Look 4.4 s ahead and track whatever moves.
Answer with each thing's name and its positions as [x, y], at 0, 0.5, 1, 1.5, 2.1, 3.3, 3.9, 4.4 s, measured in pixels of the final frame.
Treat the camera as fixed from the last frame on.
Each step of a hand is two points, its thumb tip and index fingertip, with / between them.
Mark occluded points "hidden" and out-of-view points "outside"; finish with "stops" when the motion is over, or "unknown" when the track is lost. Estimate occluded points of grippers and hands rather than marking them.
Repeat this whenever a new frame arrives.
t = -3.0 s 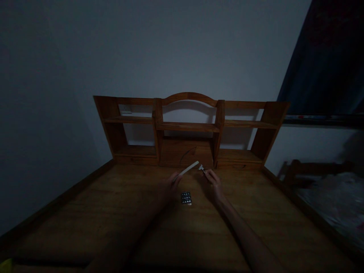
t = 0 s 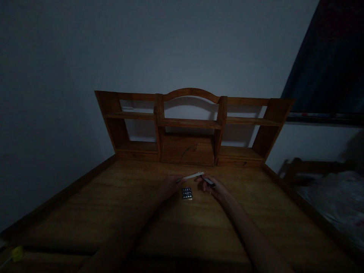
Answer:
left hand: [186, 179]/[187, 179] [185, 178]/[186, 177] [183, 176]/[185, 177] [183, 178]/[188, 174] [183, 179]/[188, 174] [183, 177]/[187, 173] stops
right hand: [205, 175]/[199, 180] [207, 173]/[201, 178] [204, 176]/[203, 180] [207, 174]/[204, 176] [206, 175]/[204, 180] [208, 173]/[207, 179] [208, 174]/[206, 178] [208, 174]/[204, 176]

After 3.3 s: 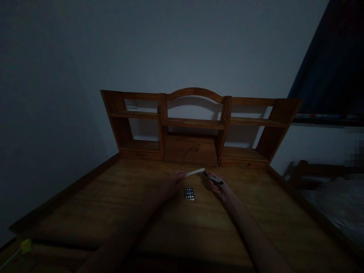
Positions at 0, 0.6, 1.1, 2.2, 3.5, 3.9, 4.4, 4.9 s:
right hand: [211, 174]/[209, 179] [210, 174]/[208, 179] [210, 174]/[207, 177] [208, 173]/[206, 172] stops

